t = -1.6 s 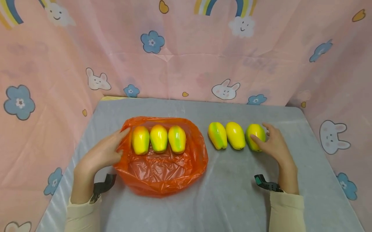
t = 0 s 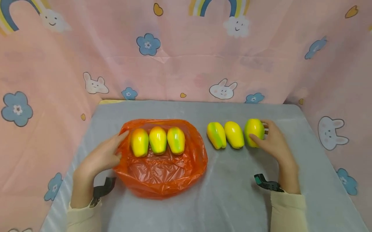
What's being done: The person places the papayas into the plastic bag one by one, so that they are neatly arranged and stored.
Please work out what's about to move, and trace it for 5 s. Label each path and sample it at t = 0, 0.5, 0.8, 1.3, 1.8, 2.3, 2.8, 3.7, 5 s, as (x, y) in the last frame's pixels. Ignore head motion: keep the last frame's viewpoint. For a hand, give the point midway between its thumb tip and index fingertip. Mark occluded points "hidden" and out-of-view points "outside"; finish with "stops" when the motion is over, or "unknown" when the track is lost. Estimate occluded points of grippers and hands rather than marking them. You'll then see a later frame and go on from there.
yellow-green papaya: (254, 132) (247, 127) (243, 127) (226, 127) (214, 129) (194, 136) (175, 146) (150, 162) (141, 169)
right hand: (260, 127) (252, 122) (248, 122) (232, 123) (220, 125) (201, 133) (180, 141) (155, 156) (148, 166)

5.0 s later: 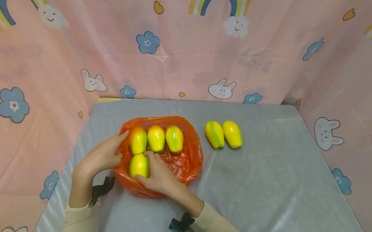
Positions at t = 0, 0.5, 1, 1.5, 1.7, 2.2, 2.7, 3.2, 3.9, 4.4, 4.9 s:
right hand: (146, 164) (147, 163) (153, 154) (171, 143) (182, 135) (206, 129) (222, 126) (230, 125) (234, 128) (237, 130) (239, 129)

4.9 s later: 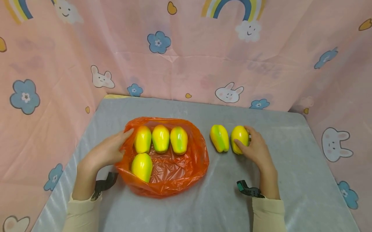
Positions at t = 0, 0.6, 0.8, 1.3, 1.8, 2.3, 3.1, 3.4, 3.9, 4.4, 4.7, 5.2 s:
yellow papaya: (239, 139) (242, 135) (242, 133) (233, 131) (225, 133) (216, 134) (187, 145) (174, 152) (164, 163) (162, 165) (161, 166) (161, 168)
right hand: (244, 133) (247, 130) (248, 128) (238, 126) (231, 128) (222, 130) (192, 142) (180, 148) (170, 157) (167, 159) (166, 161) (165, 163)

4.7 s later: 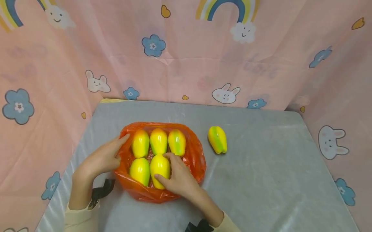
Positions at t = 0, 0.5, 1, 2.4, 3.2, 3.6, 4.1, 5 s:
right hand: (165, 164) (164, 166) (167, 164) (221, 131) (222, 133) stops

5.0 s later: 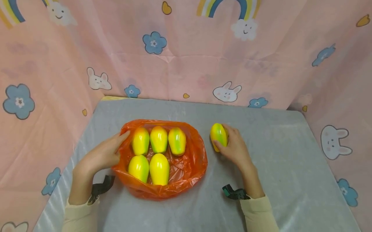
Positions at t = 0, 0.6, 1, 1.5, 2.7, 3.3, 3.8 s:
yellow papaya with green stripe: (219, 137) (217, 135) (218, 135) (216, 136) (180, 153) (177, 165) (177, 168)
right hand: (223, 133) (223, 131) (224, 131) (222, 132) (187, 149) (182, 160) (182, 165)

